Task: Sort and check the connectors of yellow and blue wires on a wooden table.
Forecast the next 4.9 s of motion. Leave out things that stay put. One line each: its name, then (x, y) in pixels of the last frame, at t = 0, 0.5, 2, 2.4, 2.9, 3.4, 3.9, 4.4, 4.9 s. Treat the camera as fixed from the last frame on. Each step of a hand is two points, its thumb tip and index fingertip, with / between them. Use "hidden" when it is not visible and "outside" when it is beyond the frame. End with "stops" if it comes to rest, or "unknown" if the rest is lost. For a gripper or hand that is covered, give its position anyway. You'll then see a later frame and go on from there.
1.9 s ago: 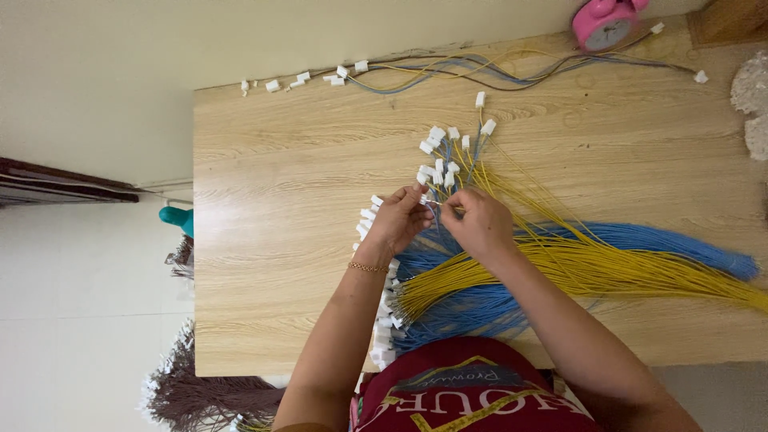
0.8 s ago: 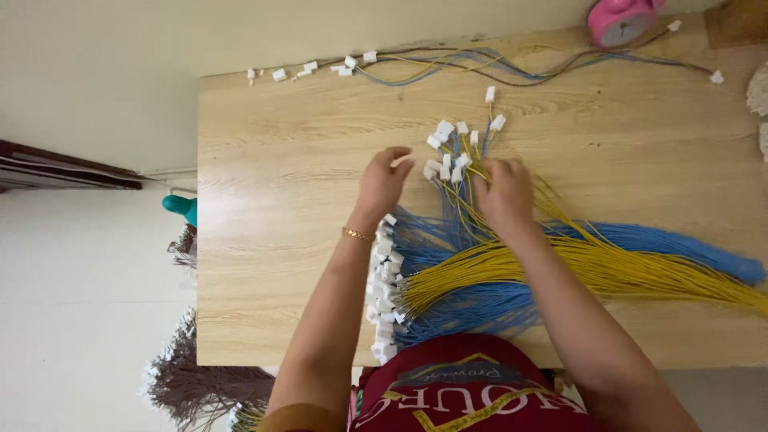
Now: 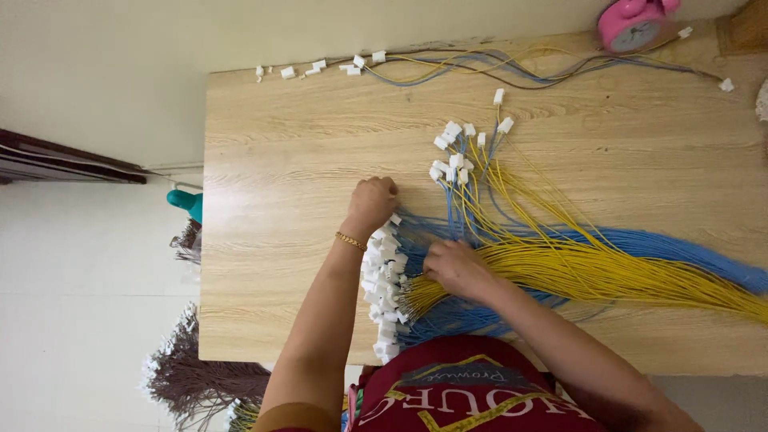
blue wire with white connector: (396, 199) (422, 185) (443, 197) (439, 183) (439, 174) (439, 174) hidden hidden hidden
yellow wire: (422, 276) (442, 199) (452, 202) (452, 190) hidden hidden hidden hidden hidden
blue wire with white connector: hidden hidden hidden hidden hidden (399, 198) (430, 189) stops
left hand: (398, 202)/(393, 193) (415, 178)/(426, 174) (439, 182)/(449, 193) (439, 170)/(441, 176) (395, 204)/(388, 196) (401, 200)/(394, 193) (423, 177)/(436, 185) stops
right hand: (428, 277)/(429, 274) (450, 208)/(451, 205) (452, 206)/(459, 203) (453, 194)/(458, 190) (497, 163)/(495, 172) (465, 195)/(467, 173) (460, 201)/(465, 198) (459, 201)/(469, 204) (460, 197)/(471, 203)

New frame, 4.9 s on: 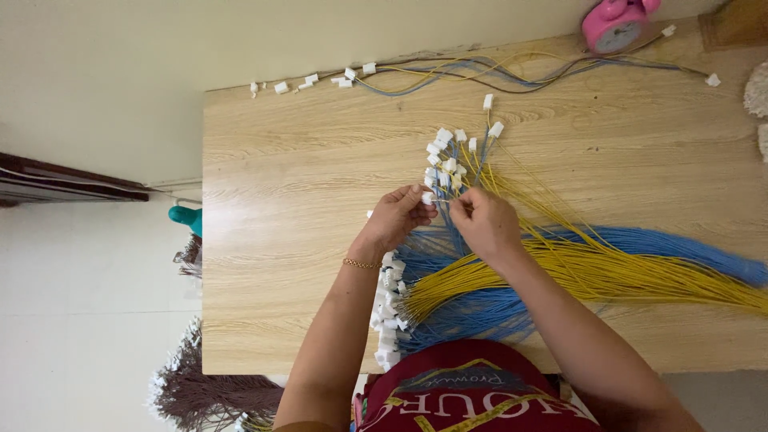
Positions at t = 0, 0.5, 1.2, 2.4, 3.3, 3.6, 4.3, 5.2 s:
blue wire with white connector: hidden hidden hidden (394, 227) (430, 208) (428, 209) (430, 208) (437, 199)
yellow wire: hidden hidden hidden (418, 286) (443, 208) (445, 209) (445, 213) (446, 201)
left hand: (415, 186)/(429, 191) (415, 186)/(427, 190) (426, 186)/(439, 195) (393, 232)/(395, 227) (425, 207)/(431, 203) (425, 205)/(435, 202) (427, 206)/(436, 202) (433, 197)/(440, 194)
right hand: (451, 203)/(463, 208) (446, 205)/(456, 207) (448, 207)/(454, 207) (425, 293)/(423, 286) (448, 212)/(452, 211) (452, 214)/(456, 215) (450, 220)/(458, 220) (446, 203)/(453, 204)

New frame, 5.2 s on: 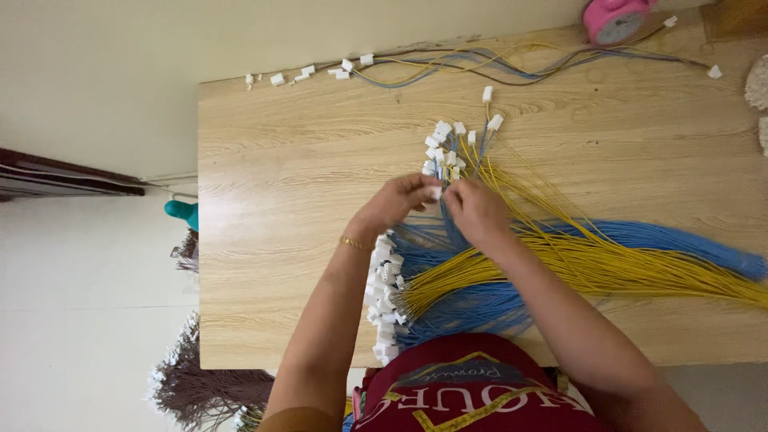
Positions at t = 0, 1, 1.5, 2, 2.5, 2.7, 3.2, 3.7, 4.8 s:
blue wire with white connector: (436, 192) (421, 185) hidden hidden hidden hidden hidden hidden hidden
blue wire with white connector: hidden (391, 203) (420, 196) (424, 195) (425, 195) (430, 197) (423, 184) (423, 184) hidden
yellow wire: hidden (424, 225) (437, 197) (439, 200) (439, 200) (440, 201) hidden hidden hidden
blue wire with white connector: hidden hidden hidden hidden hidden hidden hidden (379, 201) (419, 192)
left hand: (431, 190)/(438, 187) (398, 198)/(394, 188) (415, 186)/(424, 186) (412, 183)/(428, 186) (415, 182)/(427, 188) (421, 183)/(434, 190) (397, 169)/(391, 162) (383, 204)/(378, 197) (411, 179)/(423, 184)
right hand: (445, 196)/(452, 197) (428, 237)/(430, 234) (445, 204)/(450, 208) (446, 202)/(456, 209) (444, 202)/(456, 207) (442, 201)/(452, 205) (470, 172)/(471, 171) (442, 200)/(446, 197) (442, 201)/(449, 200)

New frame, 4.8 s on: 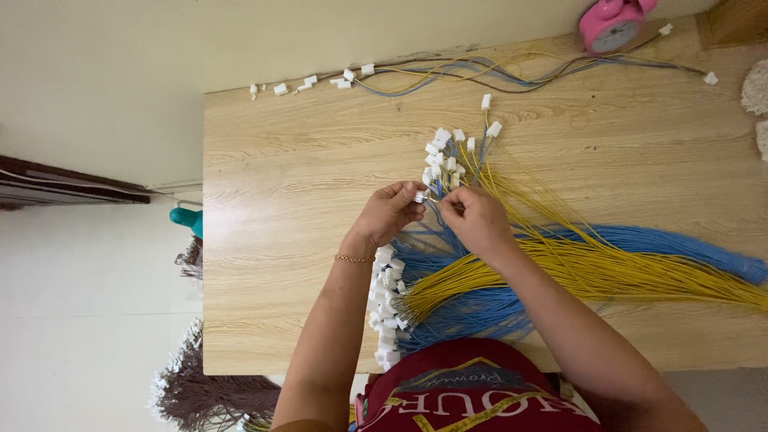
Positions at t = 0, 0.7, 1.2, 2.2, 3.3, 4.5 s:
blue wire with white connector: hidden hidden hidden hidden (396, 196) (425, 201)
left hand: (411, 184)/(423, 189) (412, 183)/(428, 189) (411, 183)/(427, 189) (421, 189)/(431, 191) (397, 199)/(400, 186) (415, 197)/(424, 192)
right hand: (442, 205)/(449, 205) (443, 202)/(450, 203) (442, 204)/(450, 205) (441, 206)/(452, 206) (426, 245)/(437, 244) (444, 210)/(452, 209)

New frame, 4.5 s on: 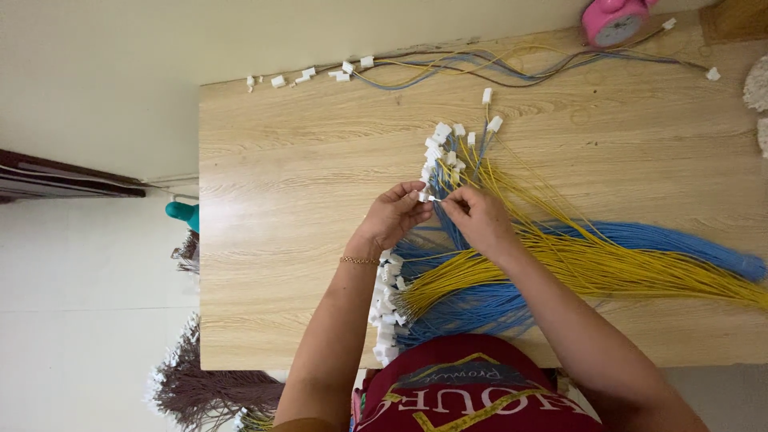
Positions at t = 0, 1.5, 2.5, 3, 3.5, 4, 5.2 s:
blue wire with white connector: hidden hidden (381, 225) (379, 220) (414, 201) (414, 201) (425, 196)
yellow wire: hidden hidden (421, 216) (424, 212) (433, 207) (432, 206) (434, 199)
left hand: (414, 191)/(423, 187) (430, 185)/(435, 180) (377, 222)/(380, 218) (372, 223)/(381, 213) (405, 195)/(416, 192) (406, 194)/(416, 193) (416, 190)/(422, 187)
right hand: (443, 205)/(451, 204) (444, 197)/(449, 198) (429, 222)/(430, 216) (431, 219)/(434, 214) (440, 211)/(446, 211) (437, 210)/(447, 212) (435, 201)/(441, 201)

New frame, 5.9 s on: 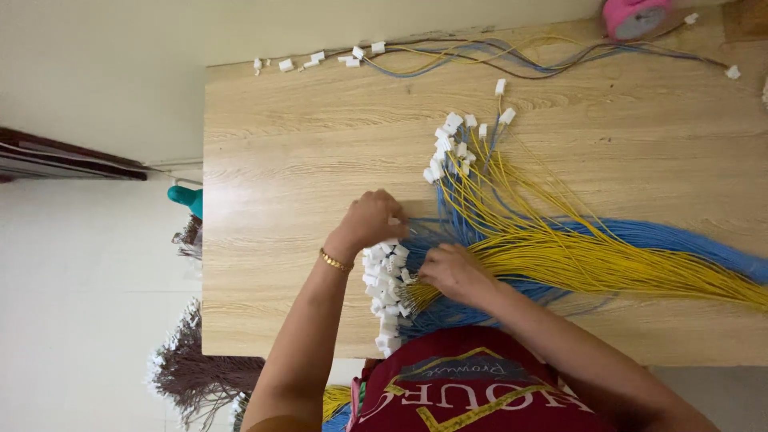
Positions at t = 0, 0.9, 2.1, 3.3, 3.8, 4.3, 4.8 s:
blue wire with white connector: (395, 222) (402, 206) (427, 201) (439, 200) (450, 174) stops
yellow wire: (418, 277) (426, 250) (447, 203) (447, 204) (465, 189) hidden hidden
blue wire with white connector: hidden hidden hidden hidden (403, 201) (403, 201) (424, 190)
yellow wire: hidden hidden hidden hidden hidden (426, 268) (441, 222)
left hand: (404, 232)/(400, 221) (406, 220)/(403, 217) (423, 193)/(432, 193) (437, 184)/(447, 193) (407, 185)/(406, 173) (406, 210)/(402, 196) (418, 188)/(424, 185)
right hand: (424, 280)/(425, 278) (430, 255)/(433, 250) (454, 207)/(460, 206) (448, 206)/(456, 208) (463, 194)/(475, 176) (430, 267)/(434, 265) (440, 228)/(440, 228)

